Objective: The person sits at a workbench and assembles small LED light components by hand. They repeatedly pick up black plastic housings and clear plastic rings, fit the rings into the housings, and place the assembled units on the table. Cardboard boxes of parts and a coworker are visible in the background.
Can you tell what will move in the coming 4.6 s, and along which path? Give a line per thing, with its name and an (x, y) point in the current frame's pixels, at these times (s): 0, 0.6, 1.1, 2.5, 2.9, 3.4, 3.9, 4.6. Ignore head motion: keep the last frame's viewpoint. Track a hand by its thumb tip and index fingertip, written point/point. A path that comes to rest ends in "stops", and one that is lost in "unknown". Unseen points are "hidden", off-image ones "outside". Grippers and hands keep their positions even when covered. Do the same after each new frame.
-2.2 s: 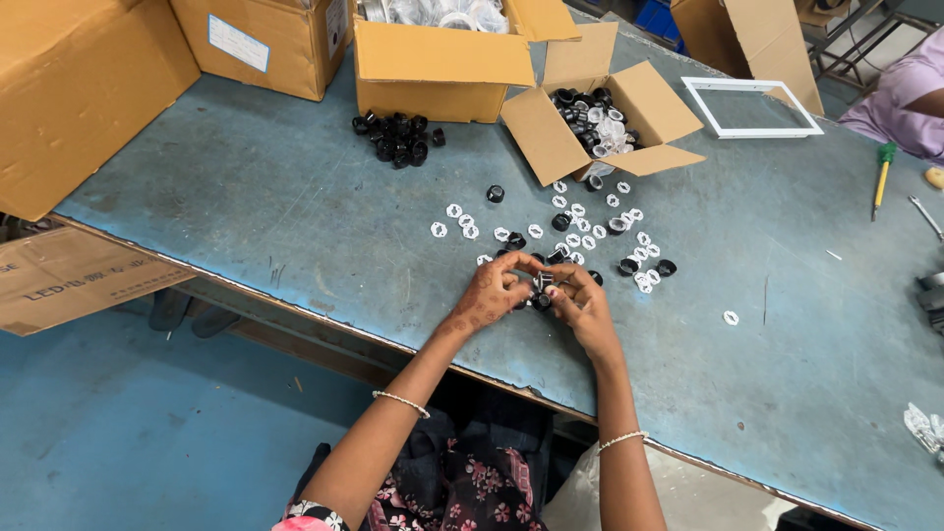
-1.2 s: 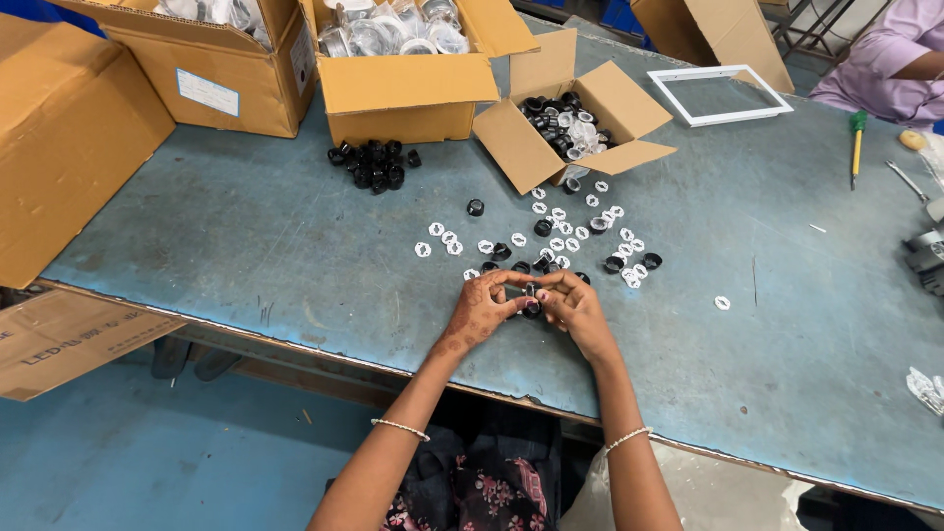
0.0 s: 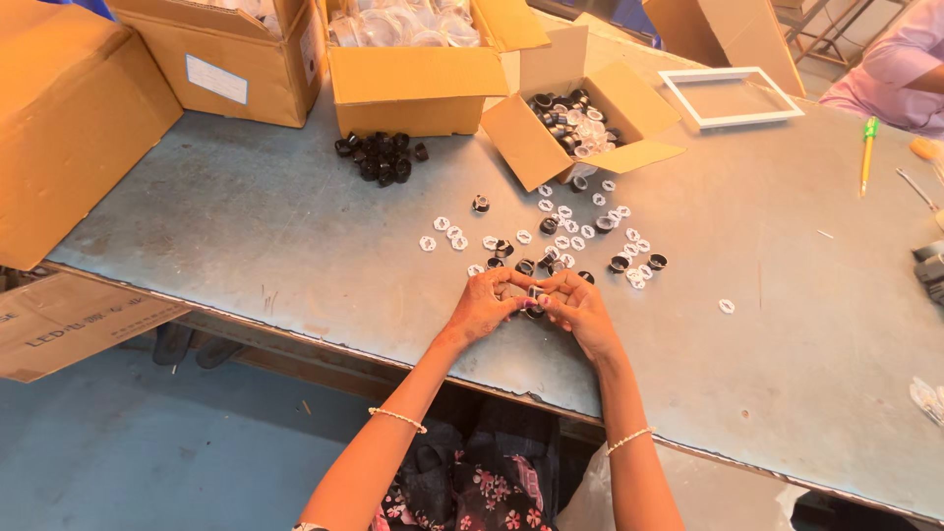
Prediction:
black housing with clear lens: (479, 204) (479, 204) (479, 204) (542, 291) (540, 287) (543, 289) (543, 291) (543, 297)
left hand: (534, 301)/(532, 286) (507, 262)/(504, 250) (506, 266)/(500, 249) (540, 306)/(540, 283) (536, 302)/(537, 279) (542, 301)/(536, 287) (539, 303)/(540, 281) (542, 308)/(541, 289)
right hand: (542, 298)/(542, 290) (561, 277)/(578, 259) (538, 228)/(545, 219) (555, 286)/(545, 289) (548, 288)/(543, 280) (553, 289)/(543, 290) (557, 284)/(546, 300) (553, 287)/(543, 304)

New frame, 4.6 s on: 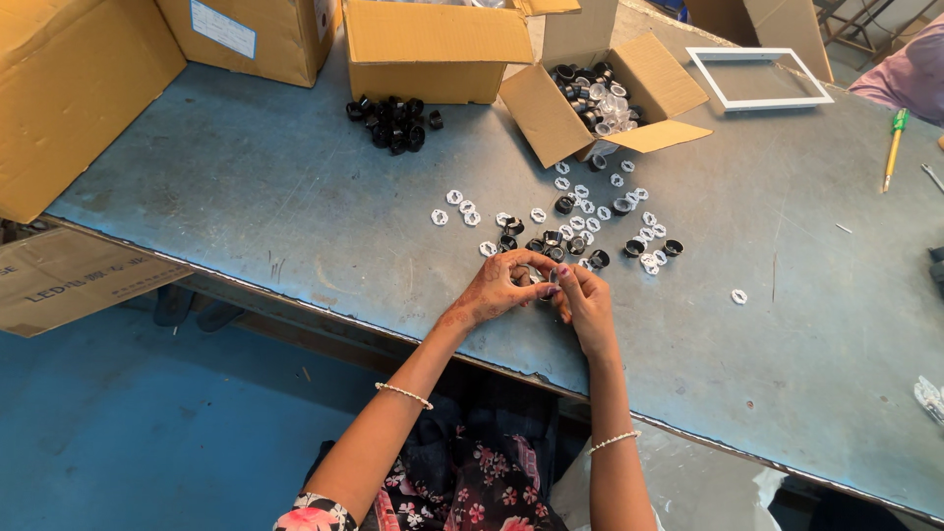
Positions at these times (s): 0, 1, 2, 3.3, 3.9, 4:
black housing with clear lens: (553, 277) (542, 282) (524, 261) (535, 270) hidden hidden
left hand: (553, 289)/(552, 270) (548, 287)/(551, 271) (523, 265)/(525, 254) (540, 279)/(539, 261) (529, 252)/(524, 233) (511, 260)/(511, 228)
right hand: (565, 268)/(553, 285) (556, 267)/(543, 285) (620, 199)/(615, 195) (544, 266)/(536, 270) (591, 279)/(604, 263) (606, 284)/(619, 269)

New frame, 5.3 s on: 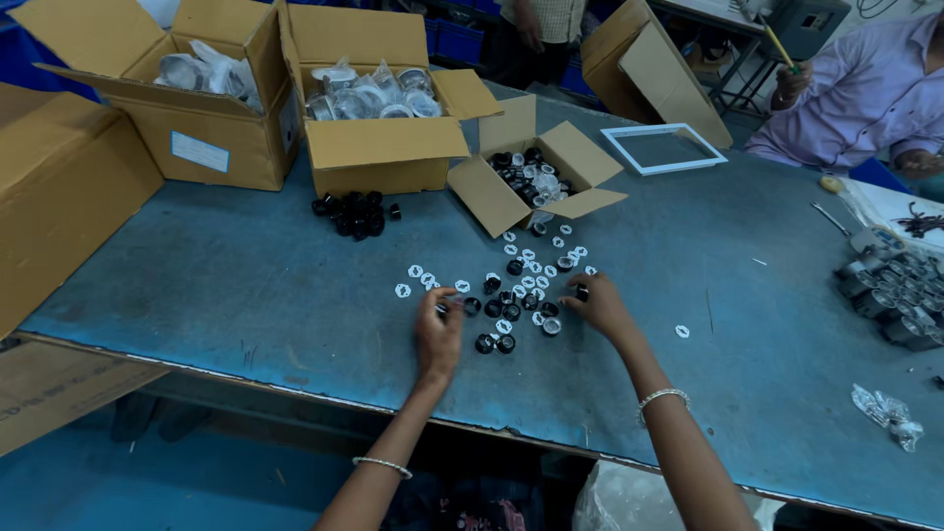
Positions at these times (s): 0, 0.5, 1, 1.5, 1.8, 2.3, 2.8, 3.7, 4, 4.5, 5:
bunch of black plastic housings: (443, 308) (459, 307) (437, 312) (471, 313) (474, 297) (446, 312) (410, 307) (348, 262) (306, 208) (339, 210) (339, 210)
left hand: (464, 296)/(456, 291) (467, 306)/(460, 302) (457, 295)/(450, 316) (483, 317)/(483, 311) (479, 275)/(481, 292) (432, 286)/(441, 279) (391, 291)/(400, 281) (327, 243)/(333, 236) (275, 188)/(282, 182) (291, 158)/(308, 156) (305, 177)/(278, 169)
right hand: (568, 296)/(571, 283) (567, 294)/(562, 286) (504, 281)/(497, 266) (514, 273)/(504, 265) (515, 286)/(506, 280) (456, 323)/(435, 300) (484, 351)/(473, 335) (631, 291)/(626, 286) (640, 323)/(636, 318) (636, 323)/(631, 319) (633, 321)/(627, 316)

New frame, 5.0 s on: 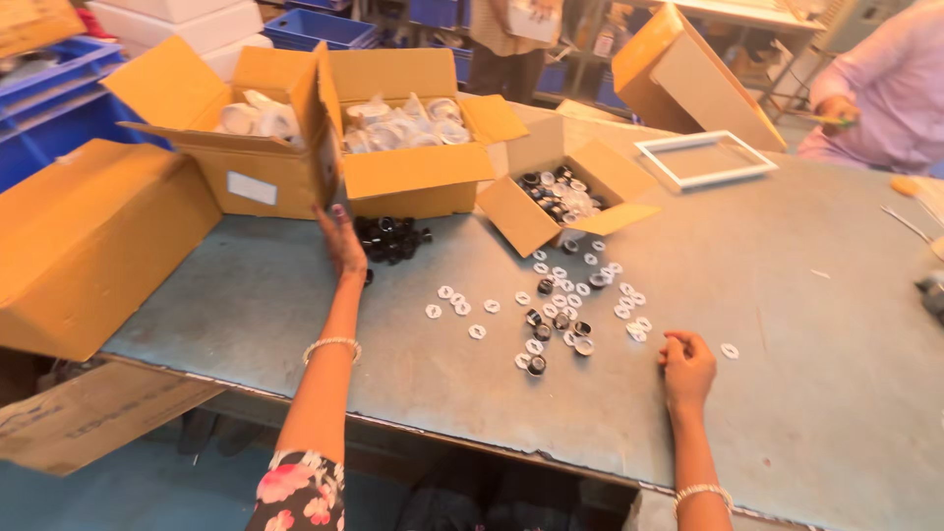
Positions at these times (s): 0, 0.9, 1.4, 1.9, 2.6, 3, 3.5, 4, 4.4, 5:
black housing with clear lens: (597, 280) (597, 280) (596, 284) (544, 299) hidden hidden hidden hidden hidden hidden
black housing with clear lens: (569, 246) (567, 251) hidden hidden (484, 338) (485, 336) (479, 333) (494, 339) (508, 339) (510, 341)
black plastic housing: hidden hidden hidden (578, 331) (568, 320) (475, 264) hidden hidden hidden hidden
left hand: (339, 209)/(316, 202) (572, 257)/(581, 253) (601, 288)/(599, 280) (547, 313)/(546, 299) (497, 342)/(495, 322) (498, 342)/(494, 321) (499, 327)/(484, 324) (507, 343)/(492, 333) (505, 348)/(500, 334) (509, 351)/(510, 332)
right hand: (672, 341)/(666, 336) (660, 340)/(653, 336) (661, 340)/(655, 337) (662, 339)/(656, 336) (564, 328)/(569, 324) (478, 268)/(481, 269) (466, 220)/(460, 214) (498, 359)/(505, 341) (509, 357)/(516, 329) (515, 356)/(517, 333)

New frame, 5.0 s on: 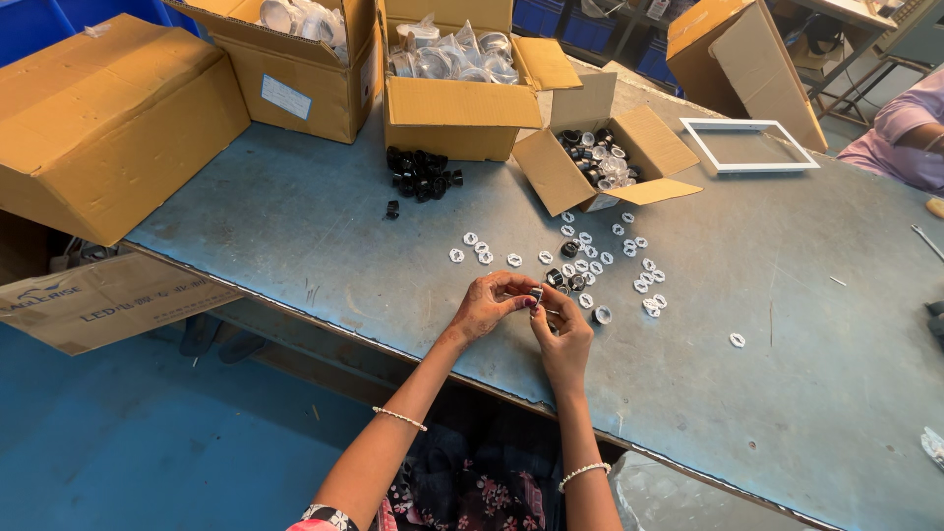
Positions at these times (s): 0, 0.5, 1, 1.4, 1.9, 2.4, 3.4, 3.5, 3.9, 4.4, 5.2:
left hand: (533, 303)/(535, 285) (534, 305)/(534, 288) (535, 308)/(535, 290) (535, 308)/(534, 292) (536, 307)/(536, 291) (535, 305)/(539, 290) (525, 298)/(541, 286) (527, 299)/(542, 285) (527, 299)/(538, 285) (518, 279)/(531, 274) (471, 214)/(461, 213)

